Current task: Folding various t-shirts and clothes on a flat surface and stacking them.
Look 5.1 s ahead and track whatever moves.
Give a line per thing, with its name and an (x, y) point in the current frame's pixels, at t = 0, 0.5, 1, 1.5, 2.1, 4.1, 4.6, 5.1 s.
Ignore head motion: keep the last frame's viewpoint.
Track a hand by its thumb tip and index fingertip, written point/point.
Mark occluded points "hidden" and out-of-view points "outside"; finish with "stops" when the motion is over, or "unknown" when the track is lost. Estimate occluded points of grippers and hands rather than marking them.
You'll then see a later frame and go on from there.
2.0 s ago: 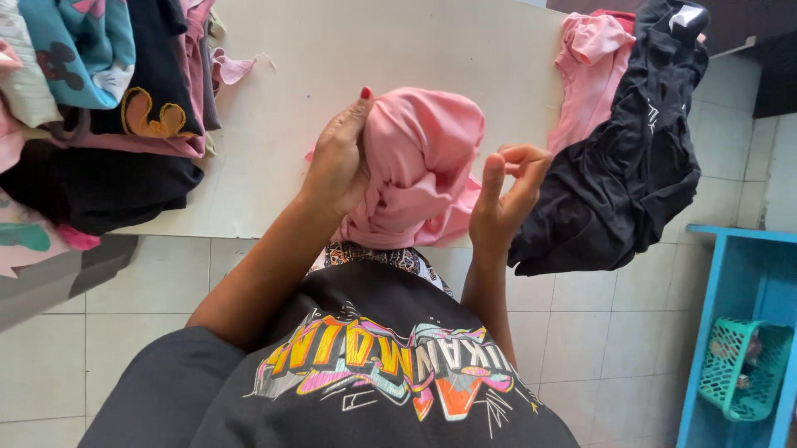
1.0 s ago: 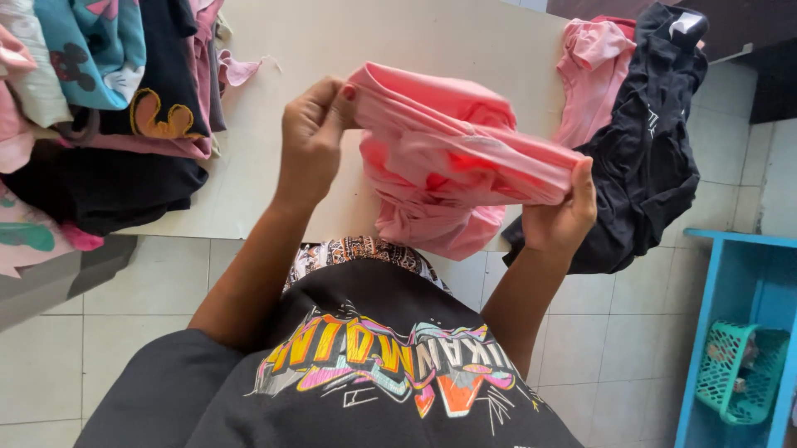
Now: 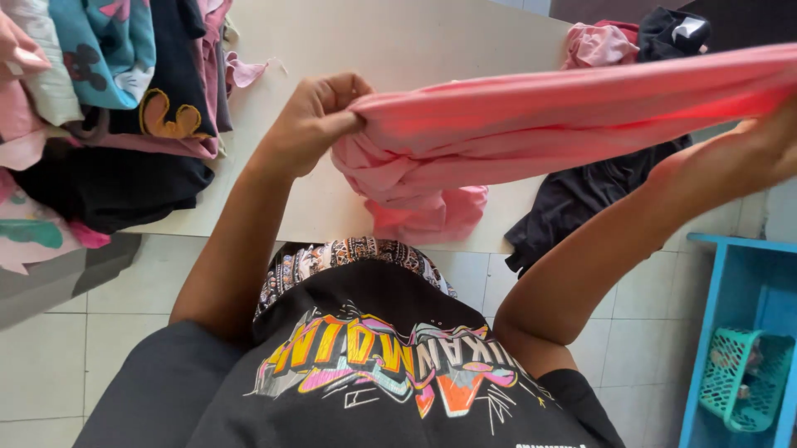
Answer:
pink t-shirt: (473, 139) (396, 147) (433, 137) (441, 118) (422, 139) (392, 113) (374, 116) (406, 109)
left hand: (367, 123)/(372, 114) (397, 70)/(394, 58) (376, 99)/(352, 84) (364, 108)/(378, 110) (399, 133)/(376, 130) (329, 82)/(320, 62) (366, 167)/(358, 177) (441, 125)/(417, 79)
right hand: outside (417, 138)/(427, 136) (529, 121)/(505, 140) (551, 113)/(521, 117) (536, 147)/(523, 148) outside (468, 92)/(483, 96) (502, 139)/(507, 105)

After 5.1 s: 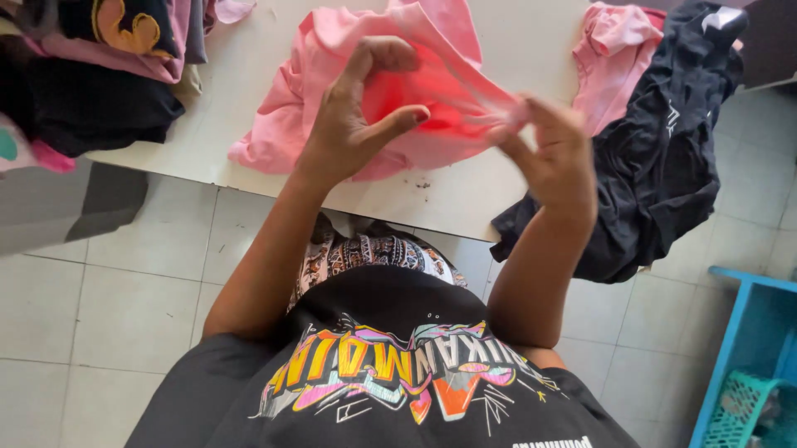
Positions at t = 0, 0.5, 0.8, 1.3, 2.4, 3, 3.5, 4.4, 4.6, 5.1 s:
pink t-shirt: (398, 93) (410, 120) (404, 113) (393, 111) (468, 134) (415, 77) (429, 80) (541, 41) (422, 75) (420, 93)
left hand: (428, 111)/(408, 62) (397, 93)/(411, 94) (357, 89)/(368, 81) (410, 130)/(428, 130) (340, 68)/(333, 88) (333, 119)/(331, 99) (414, 117)/(387, 72) (398, 61)/outside (349, 150)/(335, 86) (319, 128)/(342, 116)
right hand: (496, 133)/(503, 97) (428, 154)/(444, 157) (490, 142)/(511, 139) (500, 166)/(516, 169) (764, 103)/(738, 122) (356, 152)/(359, 143) (498, 105)/(487, 98) (729, 157)/(753, 142) (560, 194)/(560, 200) (426, 191)/(432, 171)

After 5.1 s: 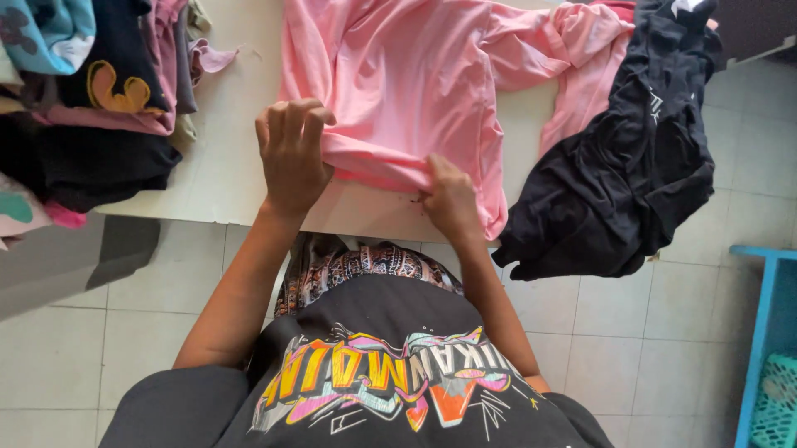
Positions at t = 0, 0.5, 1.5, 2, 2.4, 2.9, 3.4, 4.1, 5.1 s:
pink t-shirt: (405, 93) (399, 109) (410, 114) (407, 107) (380, 110) (395, 104) (391, 114) (413, 128) (393, 144)
left hand: (308, 140)/(330, 126) (312, 143)/(291, 144) (313, 131)/(308, 135) (350, 154)/(337, 123) (300, 113)/(326, 101) (329, 154)/(322, 100) (336, 111)/(329, 81) (334, 62)/(358, 65) (361, 142)/(373, 62)
right hand: (423, 190)/(426, 170) (544, 163)/(536, 157) (454, 141)/(456, 142) (433, 115)/(452, 130) (407, 78)/(409, 24) (379, 134)/(379, 113) (483, 50)/(478, 63) (487, 69)/(513, 35) (420, 136)/(444, 131)

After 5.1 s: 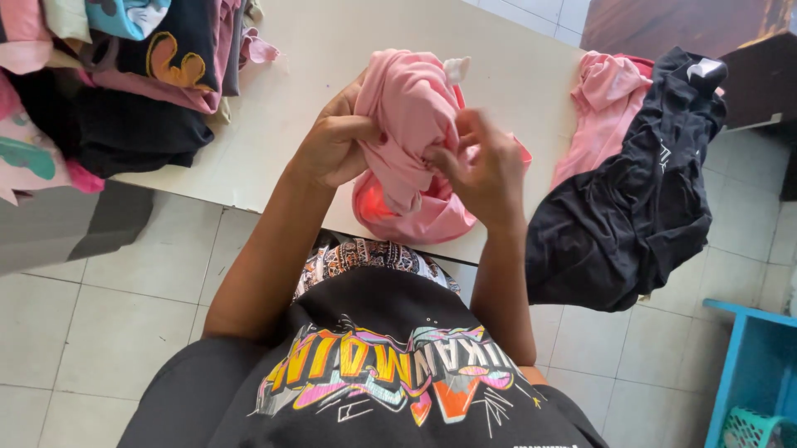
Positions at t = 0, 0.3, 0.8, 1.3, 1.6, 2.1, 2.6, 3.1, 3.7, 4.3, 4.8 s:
pink t-shirt: (413, 143) (429, 139) (421, 154) (418, 159) (403, 130) (375, 94) (324, 64) (321, 74) (298, 55) (355, 83) (316, 70)
left hand: (384, 137)/(407, 64) (350, 93)/(354, 65) (402, 128)/(400, 132) (419, 152)/(378, 167) (366, 94)/(376, 111) (353, 42)/(344, 14) outside outside outside (311, 5)/(331, 40) outside
right hand: (441, 140)/(463, 139) (512, 132)/(500, 129) (441, 156)/(440, 164) (458, 122)/(451, 145) (454, 84)/(449, 116) (481, 74)/(459, 86) (349, 83)/(374, 84) (405, 77)/(409, 82) (377, 89)/(375, 96) (425, 38)/(432, 47) (421, 97)/(417, 80)

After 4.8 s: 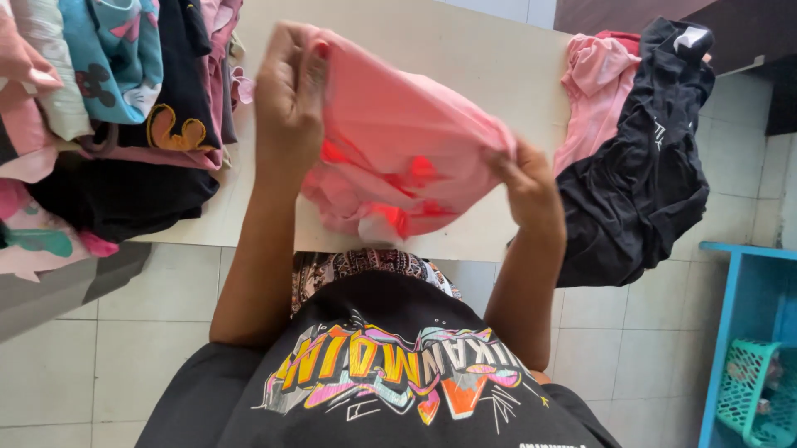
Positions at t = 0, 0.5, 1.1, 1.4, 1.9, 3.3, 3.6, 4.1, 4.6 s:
pink t-shirt: (392, 143) (457, 144) (413, 164) (483, 137) (439, 139) (432, 125) (431, 117) (395, 131) (394, 133)
left hand: (320, 44)/(326, 66) (436, 150)/(410, 151) (420, 129)/(429, 96) (428, 149)/(426, 102) (436, 113)/(450, 96) (408, 192)/(406, 179) (313, 122)/(321, 122) (212, 141)/(211, 106) (263, 113)/(251, 103)
right hand: (488, 150)/(475, 129) (527, 122)/(515, 88) (445, 159)/(452, 171) (650, 114)/(627, 150) (446, 175)/(490, 109) (499, 188)/(515, 187) (551, 190)/(563, 194) (508, 151)/(509, 140) (542, 127)/(576, 101)

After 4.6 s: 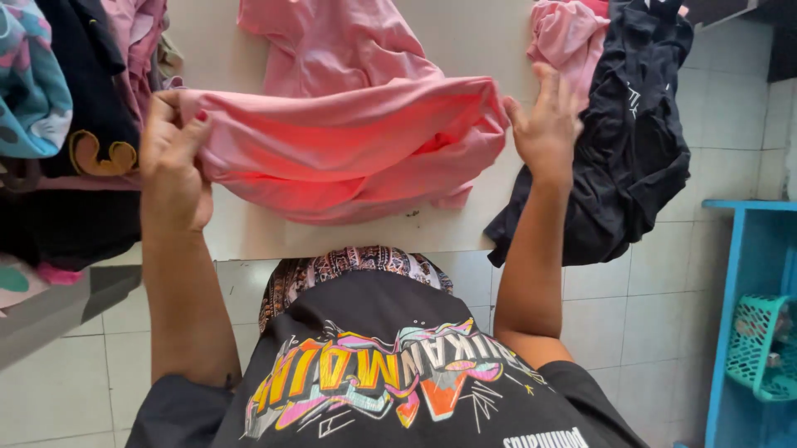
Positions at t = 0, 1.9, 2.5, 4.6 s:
pink t-shirt: (349, 118) outside (359, 113) outside
left hand: (205, 113)/(191, 104) (43, 13)/(71, 9) (304, 211)/(295, 151) outside
right hand: (508, 95)/(539, 63) (750, 31)/outside (474, 229)/(478, 214) outside

